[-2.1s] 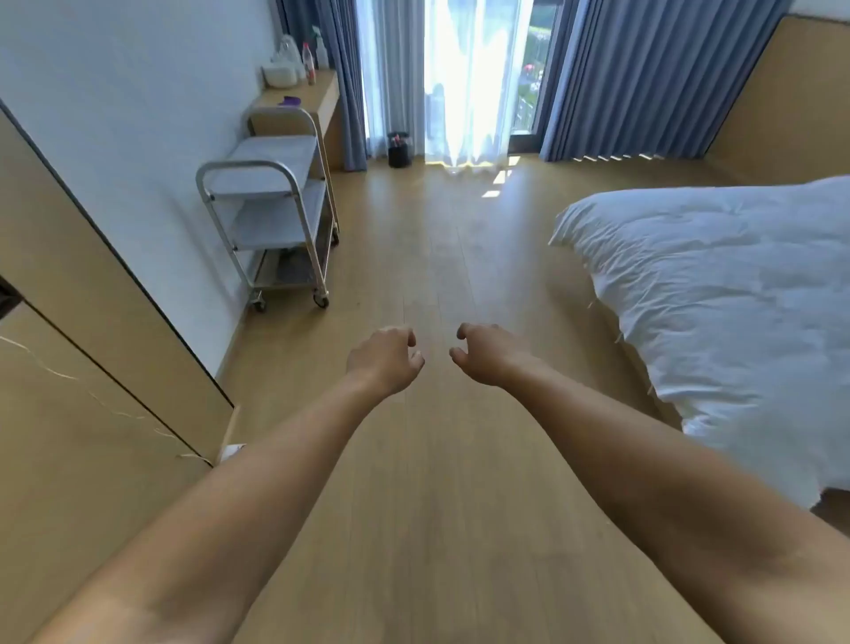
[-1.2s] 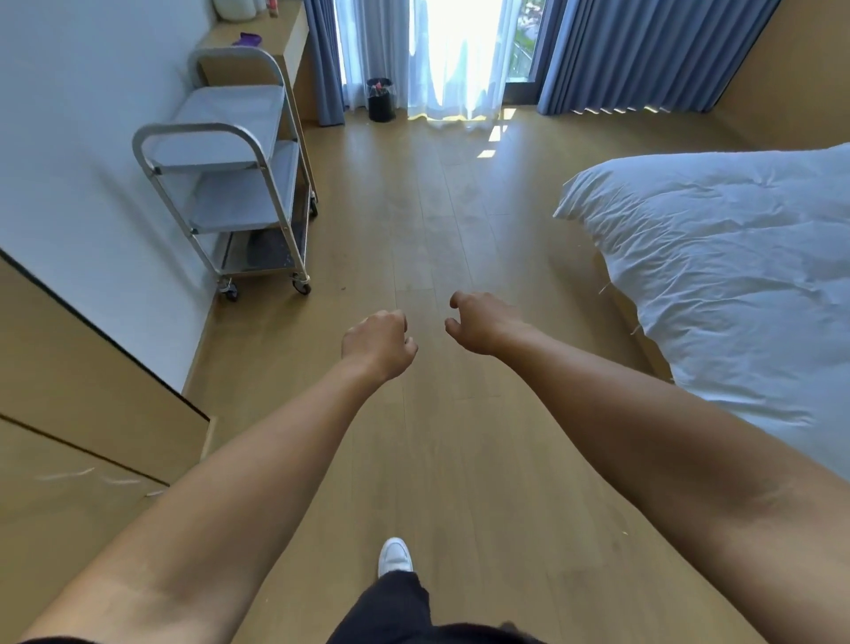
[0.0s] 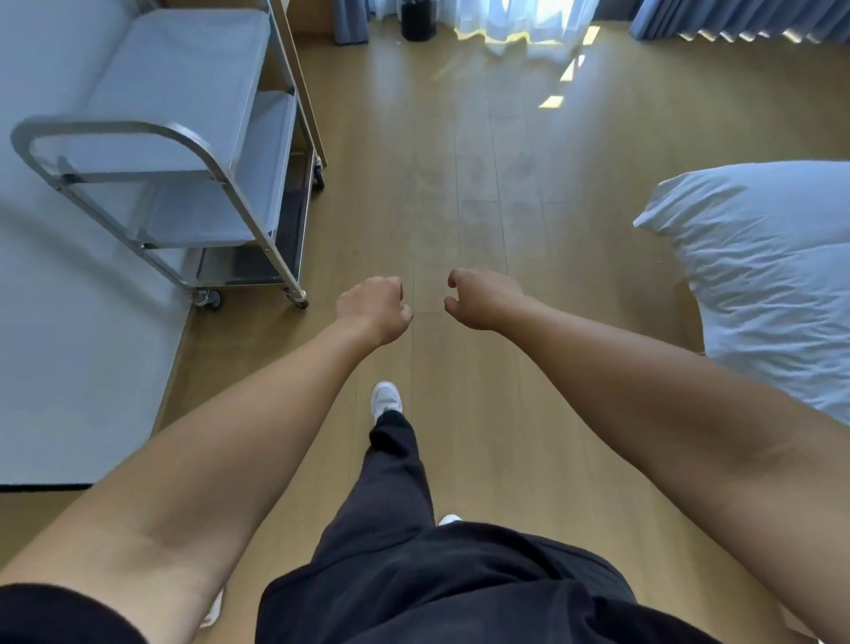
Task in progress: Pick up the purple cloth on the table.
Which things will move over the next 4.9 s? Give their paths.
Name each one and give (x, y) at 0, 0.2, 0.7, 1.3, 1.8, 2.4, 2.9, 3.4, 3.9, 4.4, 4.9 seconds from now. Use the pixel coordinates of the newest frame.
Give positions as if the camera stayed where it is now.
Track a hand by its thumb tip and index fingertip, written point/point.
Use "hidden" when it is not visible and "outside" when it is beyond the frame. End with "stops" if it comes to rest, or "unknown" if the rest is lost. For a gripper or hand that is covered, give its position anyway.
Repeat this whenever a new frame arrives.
left hand: (403, 301)/(396, 295) (396, 239)/(390, 236) (381, 127)/(375, 129) (388, 14)/(383, 20) outside outside outside outside outside outside outside
right hand: (449, 294)/(456, 283) (435, 240)/(442, 233) (415, 129)/(423, 130) (418, 15)/(421, 18) outside outside outside outside outside outside outside

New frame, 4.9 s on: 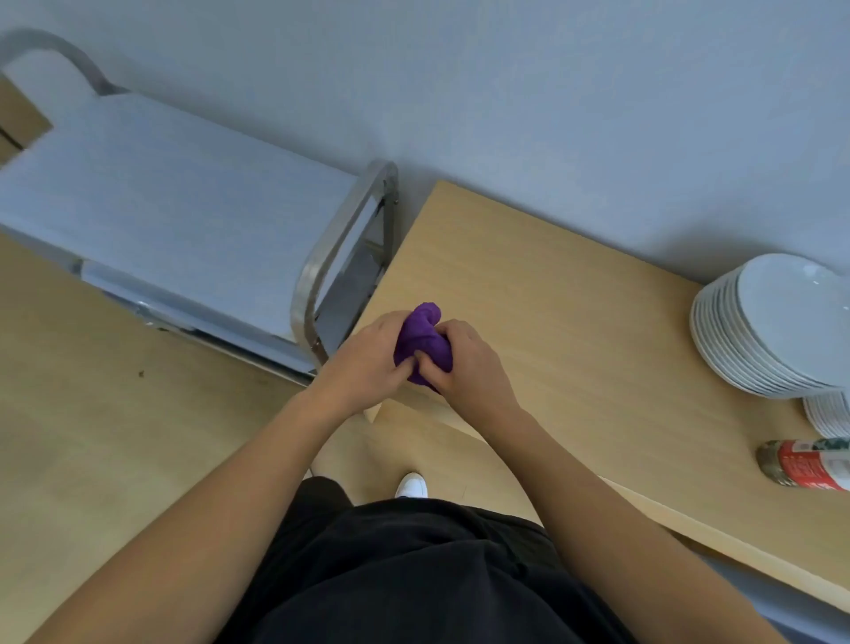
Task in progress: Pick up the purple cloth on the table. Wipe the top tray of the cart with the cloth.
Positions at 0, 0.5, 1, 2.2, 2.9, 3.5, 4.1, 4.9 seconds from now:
purple cloth: (422, 344) (163, 296) (7, 259) (54, 177) (46, 177) (29, 190) (89, 152) (92, 124)
left hand: (417, 357)/(422, 320) (144, 319)/(135, 309) outside outside/(14, 168) outside/(3, 178) outside/(2, 174) (44, 177)/(51, 157) (49, 172)/(54, 150)
right hand: (419, 355)/(430, 343) (157, 322)/(172, 282) (25, 258)/(20, 245) (43, 184)/(72, 167) (29, 180)/(56, 161) (15, 208)/(26, 184) (76, 157)/(94, 139) (82, 133)/(91, 115)

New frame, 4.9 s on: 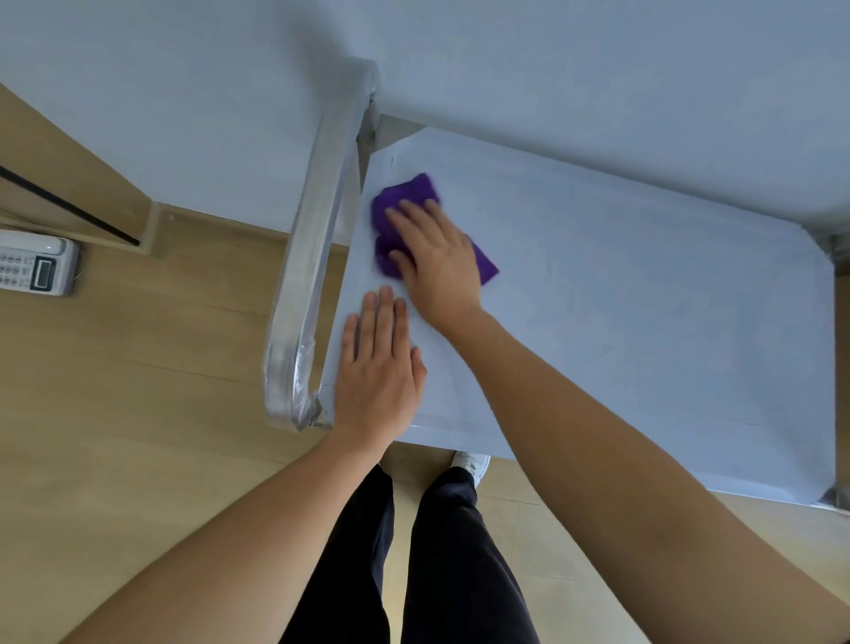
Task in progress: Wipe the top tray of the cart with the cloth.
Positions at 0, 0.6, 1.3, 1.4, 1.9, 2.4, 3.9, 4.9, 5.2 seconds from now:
purple cloth: (421, 232) (490, 197) (544, 322) (571, 343) (450, 337) (474, 335) (682, 419) (723, 433) (694, 426)
left hand: (410, 345)/(391, 299) (413, 342)/(395, 298) (447, 335)/(429, 294) (450, 363)/(431, 317) (426, 395)/(402, 346) (426, 401)/(402, 352) (576, 446)/(575, 399) (565, 451)/(563, 403) (638, 460)/(652, 418)
right hand: (402, 250)/(401, 210) (470, 202)/(480, 167) (530, 334)/(536, 300) (548, 348)/(568, 315) (433, 362)/(433, 320) (456, 353)/(462, 317) (657, 426)/(677, 392) (707, 437)/(734, 406) (678, 453)/(692, 412)

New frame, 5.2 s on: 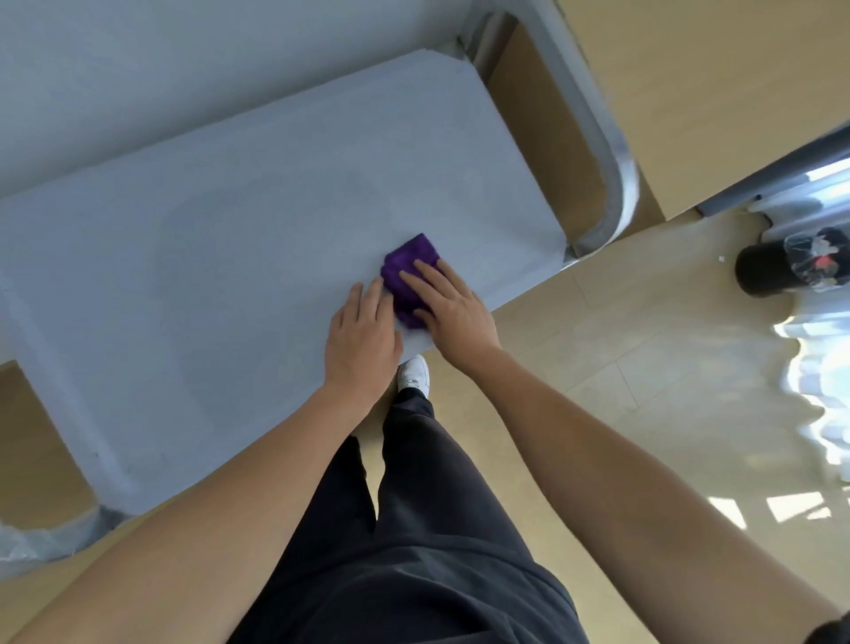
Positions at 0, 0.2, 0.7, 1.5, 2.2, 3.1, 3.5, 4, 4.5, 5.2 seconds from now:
purple cloth: (417, 279) (512, 235) (493, 205) (361, 227) (414, 160) (353, 136) (366, 132) (311, 185) (287, 236) (335, 227)
left hand: (391, 336)/(382, 296) (431, 312)/(426, 280) (439, 297)/(437, 271) (367, 303)/(343, 276) (388, 276)/(368, 242) (410, 233)/(394, 197) (357, 246)/(328, 214) (324, 271)/(288, 244) (301, 306)/(263, 277) (268, 324)/(239, 293)
right hand: (421, 308)/(408, 270) (508, 256)/(506, 220) (496, 230)/(484, 197) (368, 254)/(339, 226) (415, 177)/(401, 149) (358, 162)/(333, 131) (355, 154)/(345, 117) (315, 208)/(291, 177) (299, 260)/(271, 232) (333, 245)/(322, 209)

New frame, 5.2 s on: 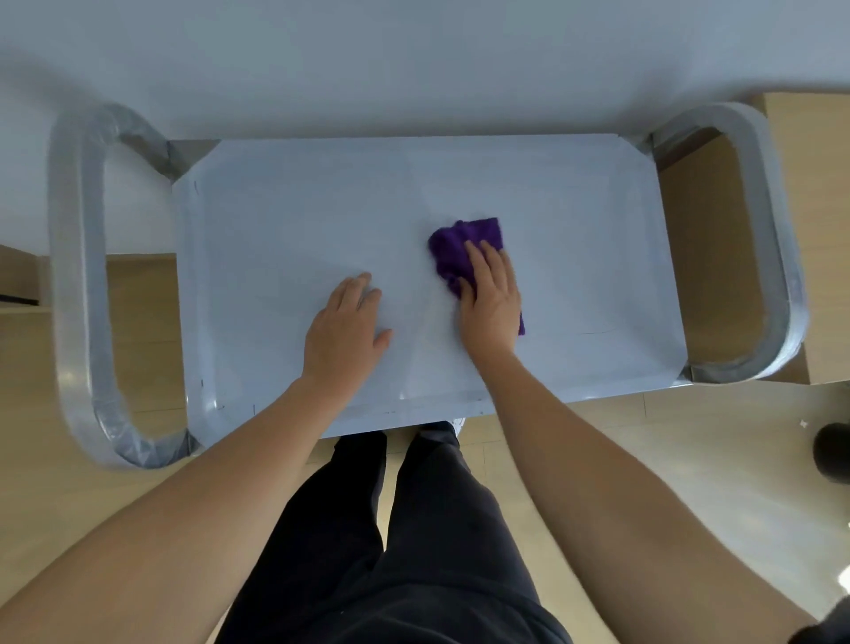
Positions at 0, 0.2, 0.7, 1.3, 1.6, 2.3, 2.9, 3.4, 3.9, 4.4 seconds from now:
purple cloth: (477, 266) (392, 266) (339, 227) (362, 181) (234, 224) (475, 209) (471, 242) (543, 221) (562, 194) (643, 292)
left hand: (384, 330)/(371, 292) (369, 333)/(354, 297) (341, 319)/(323, 279) (323, 315)/(306, 279) (299, 317)/(276, 286) (353, 328)/(344, 296) (446, 341)/(443, 308) (506, 321)/(515, 286) (511, 319)/(519, 283) (530, 353)/(537, 321)
right hand: (468, 281)/(472, 245) (383, 285)/(382, 241) (345, 254)/(326, 217) (363, 198)/(357, 156) (250, 250)/(211, 216) (459, 225)/(474, 187) (470, 267)/(464, 224) (553, 247)/(548, 212) (571, 214)/(568, 181) (645, 312)/(650, 281)

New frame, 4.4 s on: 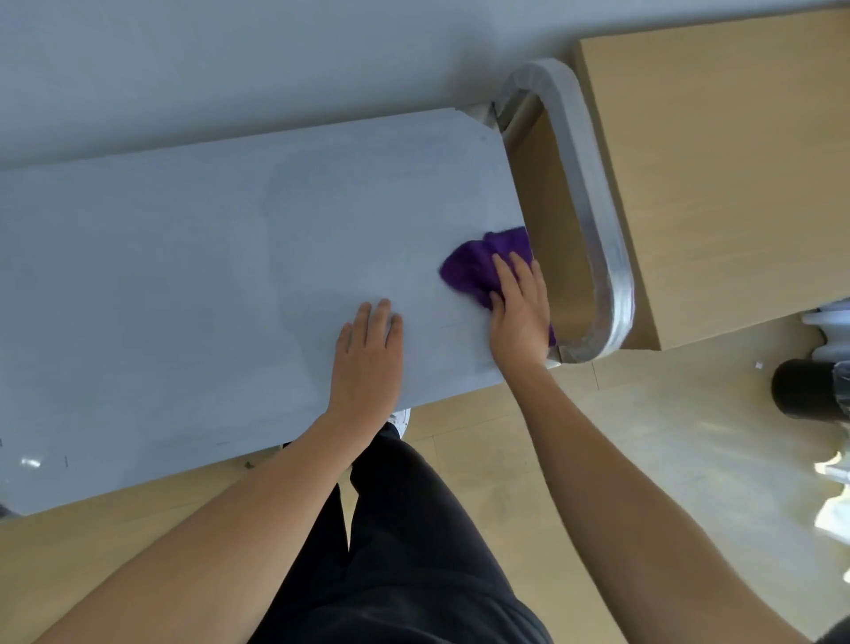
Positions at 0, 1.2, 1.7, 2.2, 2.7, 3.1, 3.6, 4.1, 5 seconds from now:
purple cloth: (497, 274) (348, 298) (99, 288) (25, 353) (79, 363) (84, 356) (82, 364) (46, 375) (86, 370)
left hand: (384, 357)/(387, 322) (150, 411)/(141, 375) (97, 411)/(99, 372) (4, 327)/(33, 314) (39, 348)/(42, 326) (36, 347)/(23, 332) (20, 358)/(11, 321) outside/(11, 315) (0, 334)/(89, 380)
right hand: (502, 295)/(503, 261) (335, 310)/(352, 271) (98, 306)/(79, 265) (31, 352)/(10, 308) (106, 333)/(129, 337) (98, 333)/(129, 326) (106, 365)/(175, 288) (56, 399)/(69, 389) (89, 332)/(100, 321)

